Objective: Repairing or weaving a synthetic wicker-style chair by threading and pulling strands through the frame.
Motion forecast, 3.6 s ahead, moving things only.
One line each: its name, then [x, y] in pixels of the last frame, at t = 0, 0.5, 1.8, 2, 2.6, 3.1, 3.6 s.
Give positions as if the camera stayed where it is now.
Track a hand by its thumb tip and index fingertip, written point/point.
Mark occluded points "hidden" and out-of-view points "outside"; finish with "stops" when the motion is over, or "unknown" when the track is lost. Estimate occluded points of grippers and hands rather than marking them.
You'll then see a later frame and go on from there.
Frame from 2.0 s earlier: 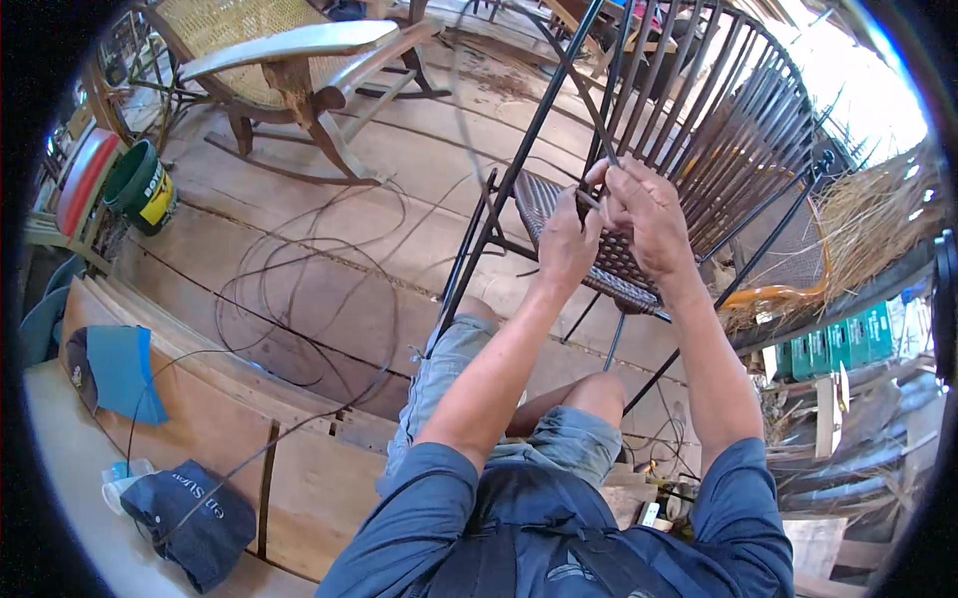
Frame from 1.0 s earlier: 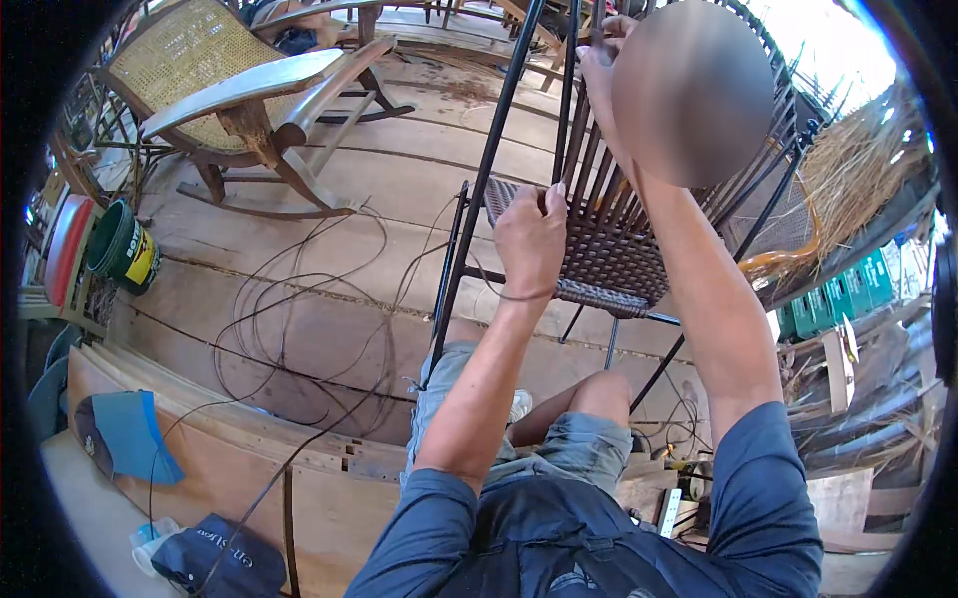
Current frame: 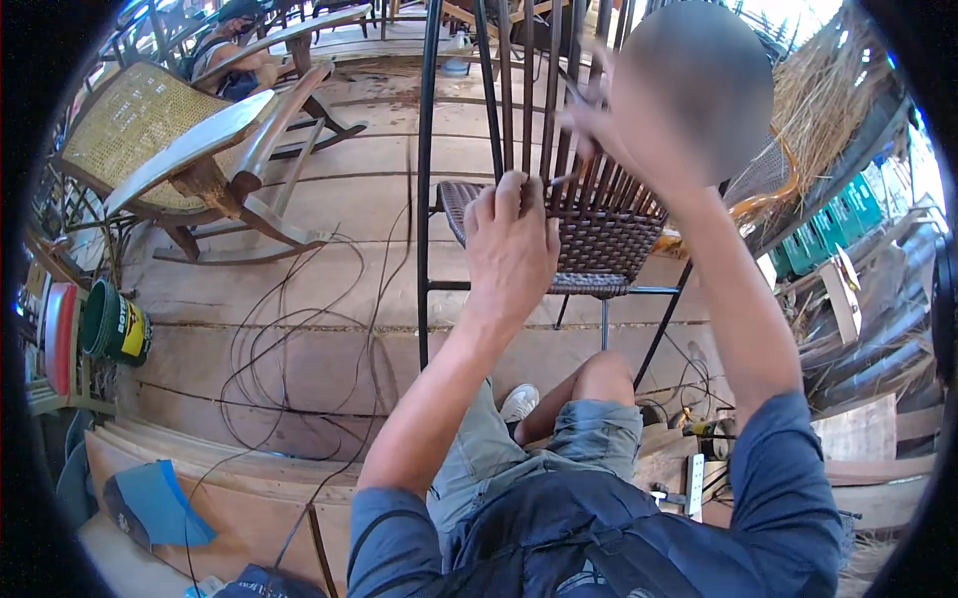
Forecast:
long brown synthetic wicker strand: [566, 178] [576, 109] [643, 97] [640, 92] [644, 87] [670, 190] [664, 114]
left hand: [553, 225]/[538, 178] [584, 207]/[576, 159] [632, 226]/[629, 183] [616, 223]/[617, 184] [629, 213]/[632, 174] [643, 237]/[650, 195] [642, 230]/[647, 199]
right hand: [571, 86]/[566, 84] [597, 53]/[596, 45] [653, 115]/[672, 91] [654, 124]/[678, 101] [672, 89]/[674, 84] [698, 123]/[699, 120] [698, 122]/[709, 105]

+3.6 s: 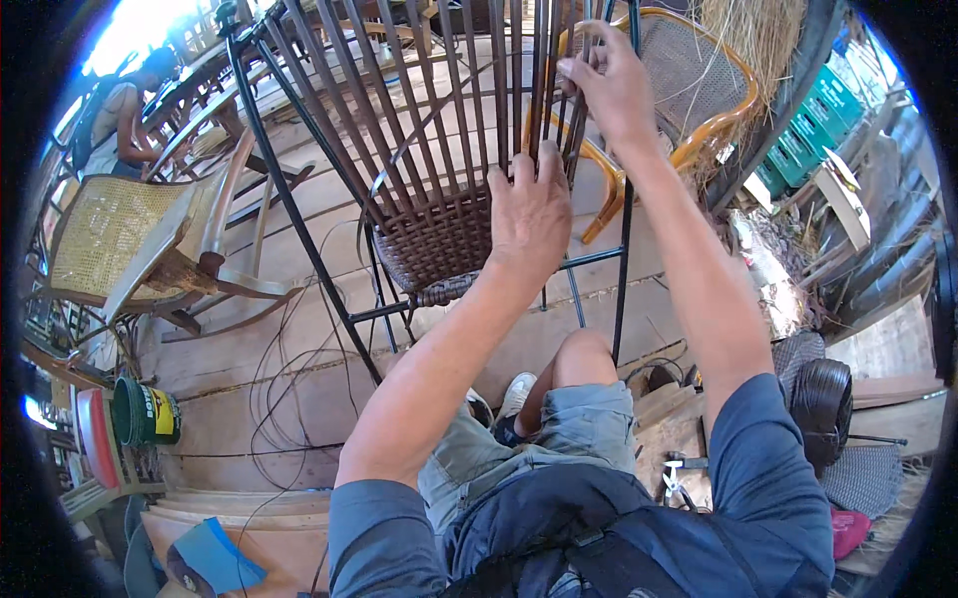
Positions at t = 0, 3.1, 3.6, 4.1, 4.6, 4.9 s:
long brown synthetic wicker strand: [531, 67] [626, 168] [572, 173] [571, 180] [584, 166] [586, 173]
left hand: [550, 202]/[545, 165] [749, 204]/[751, 206] [735, 284]/[731, 270] [718, 297]/[718, 285] [448, 264]/[453, 264] [358, 237]/[379, 232]
right hand: [571, 61]/[583, 36] [815, 226]/[806, 216] [711, 192]/[696, 188] [706, 199]/[690, 189] [827, 236]/[824, 227] [741, 219]/[742, 195]

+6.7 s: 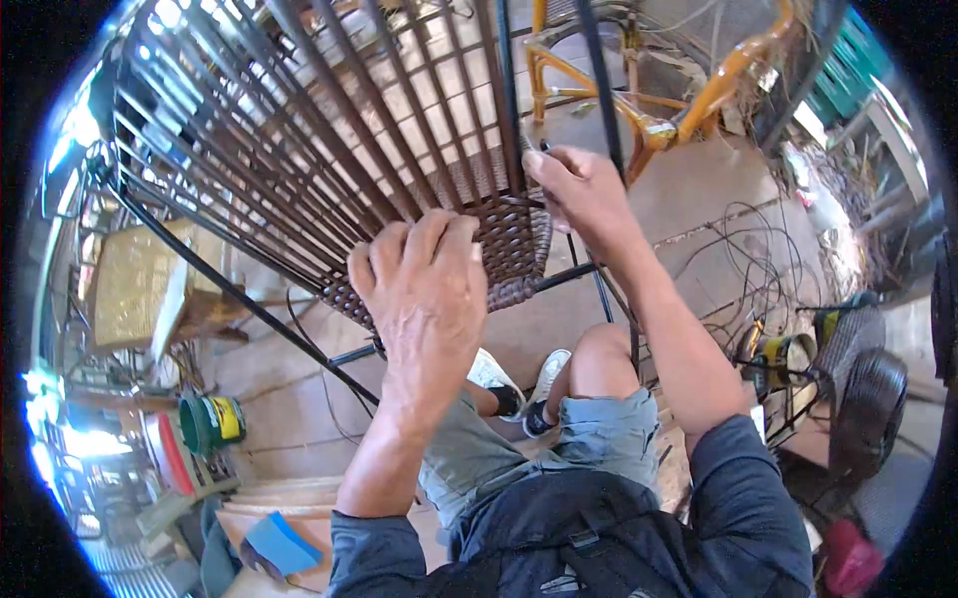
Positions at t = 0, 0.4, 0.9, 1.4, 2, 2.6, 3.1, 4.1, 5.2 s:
long brown synthetic wicker strand: [539, 187] [511, 191] [496, 185] hidden hidden [547, 194] stops
long brown synthetic wicker strand: [322, 381] [322, 381] [322, 381] [322, 381] [332, 378] [289, 284] [283, 240] [322, 217] [369, 169]
left hand: [460, 263]/[470, 223] [447, 196]/[468, 175] [466, 190]/[490, 170] [333, 320]/[328, 284] [317, 318]/[311, 303] [280, 327]/[249, 302] [307, 298]/[283, 270] [355, 285]/[309, 248] [409, 251]/[359, 205]
right hand: [532, 156]/[538, 186] [533, 134]/[520, 169] [524, 146]/[516, 159] [499, 259]/[482, 219] [418, 285]/[378, 249] [222, 241]/[249, 237] [212, 202]/[235, 176] [230, 174]/[249, 156] [337, 59]/[334, 30]

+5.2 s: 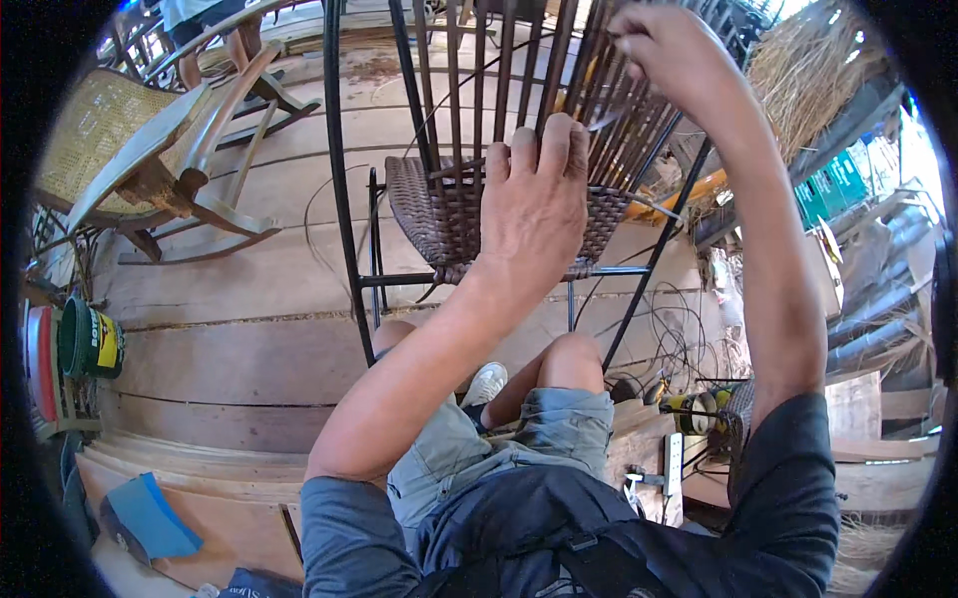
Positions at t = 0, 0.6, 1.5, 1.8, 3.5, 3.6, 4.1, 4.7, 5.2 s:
long brown synthetic wicker strand: [606, 120] [635, 148] [662, 132] [676, 114] [630, 165] [674, 170] [681, 177] [641, 192] [667, 201]
left hand: [572, 188]/[575, 133] [594, 195]/[599, 148] [604, 199]/[607, 163] [619, 197]/[618, 177] [374, 184]/[382, 187] [405, 182]/[387, 182] [411, 175]/[426, 186] [526, 189]/[541, 156] [565, 226]/[590, 198]
right hand: [624, 49]/[613, 27] [632, 99]/[629, 85] [674, 118]/[678, 93] [672, 109]/[665, 95] [777, 227]/[776, 210] [693, 197]/[692, 171] [672, 211]/[668, 201] [635, 194]/[634, 206] [714, 180]/[708, 165]

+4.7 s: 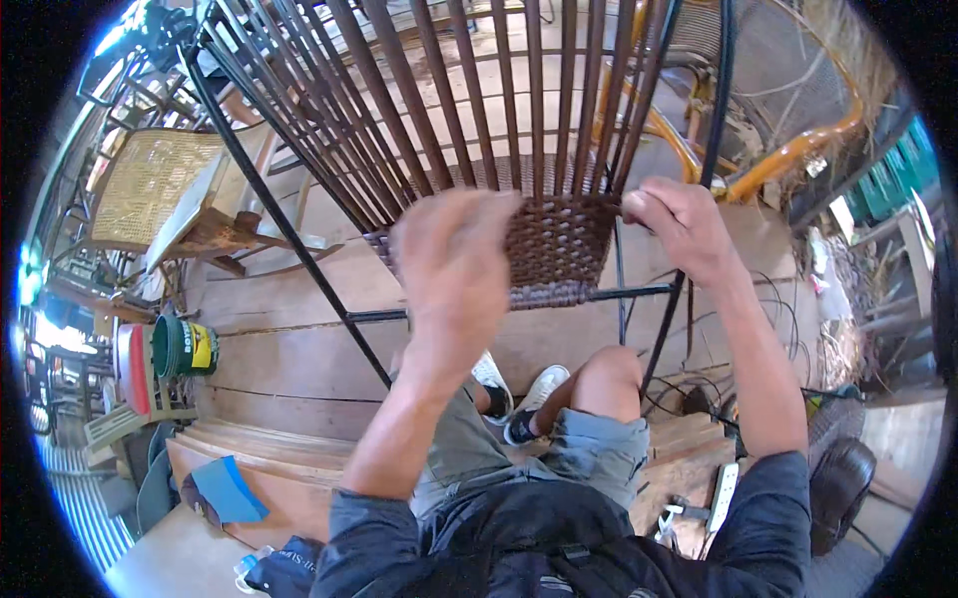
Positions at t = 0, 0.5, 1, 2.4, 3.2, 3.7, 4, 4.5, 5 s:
dark brown wicker chair with black metal frame: [479, 179] [479, 179] [479, 179] [432, 189] [458, 149] [504, 144] [518, 122] [447, 182] [451, 183]
long brown synthetic wicker strand: [621, 205] [660, 213] stops
left hand: [462, 229]/[462, 191] [526, 261]/[550, 223] [444, 256]/[462, 219] [186, 215]/[212, 228] [204, 262]/[246, 287] [251, 155]/[291, 172] [287, 50]/[292, 65] [264, 173]/[263, 166] [139, 157]/[172, 135]
right hand: [631, 199]/[640, 213] [731, 170]/[725, 145] [563, 235]/[520, 201] [677, 59]/[663, 91] [615, 47]/[615, 49] [701, 59]/[688, 65] [712, 120]/[712, 133] [557, 228]/[567, 220] [639, 216]/[629, 180]

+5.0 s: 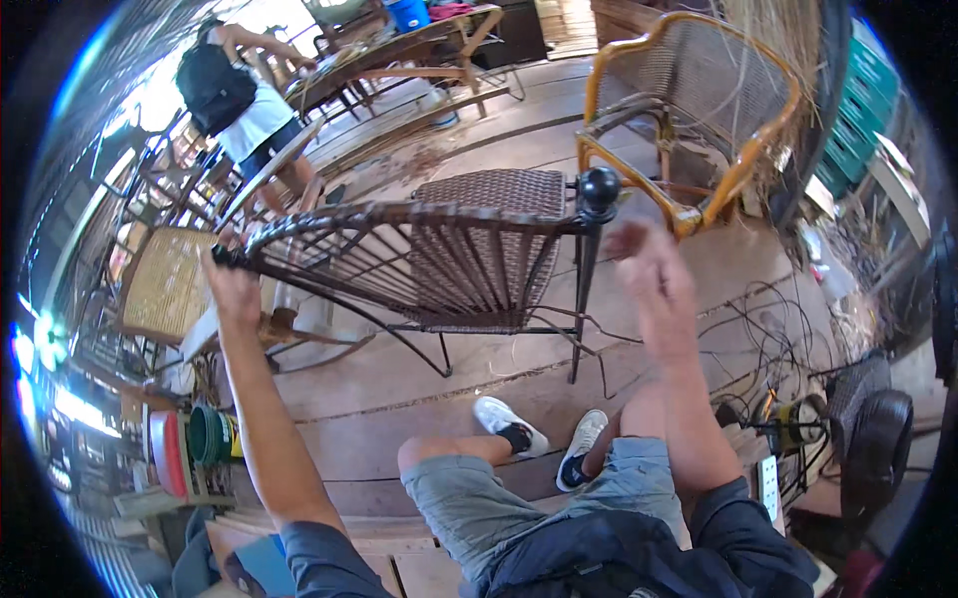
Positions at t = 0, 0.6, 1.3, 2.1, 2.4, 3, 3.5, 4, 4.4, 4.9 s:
dark brown wicker chair with black metal frame: [472, 269] [424, 320] [511, 393] [540, 379] [528, 356] stops
long brown synthetic wicker strand: [614, 335] [614, 335] [614, 335] [614, 335] [614, 335] [641, 343] [611, 320] [615, 298] [534, 341] [521, 354]
long brown synthetic wicker strand: [591, 356] [591, 356] [591, 356] [591, 356] [591, 356] [656, 327] [617, 304] [607, 292] [507, 354] [470, 376]
left hand: [203, 248]/[231, 233] [196, 355]/[214, 347] [338, 557]/[347, 531] [447, 512]/[435, 499] [570, 404]/[569, 398] [612, 369]/[608, 373] [595, 356]/[591, 364] [596, 362]/[592, 364] [555, 336]/[545, 304] [426, 459]/[426, 460]
right hand: [612, 259]/[601, 237] [616, 320]/[575, 326] [712, 487]/[694, 473] [677, 430]/[673, 424] [611, 384]/[612, 395] [624, 365]/[622, 370] [617, 338]/[608, 342] [662, 222]/[655, 232] [610, 256]/[603, 248] [720, 230]/[710, 225]

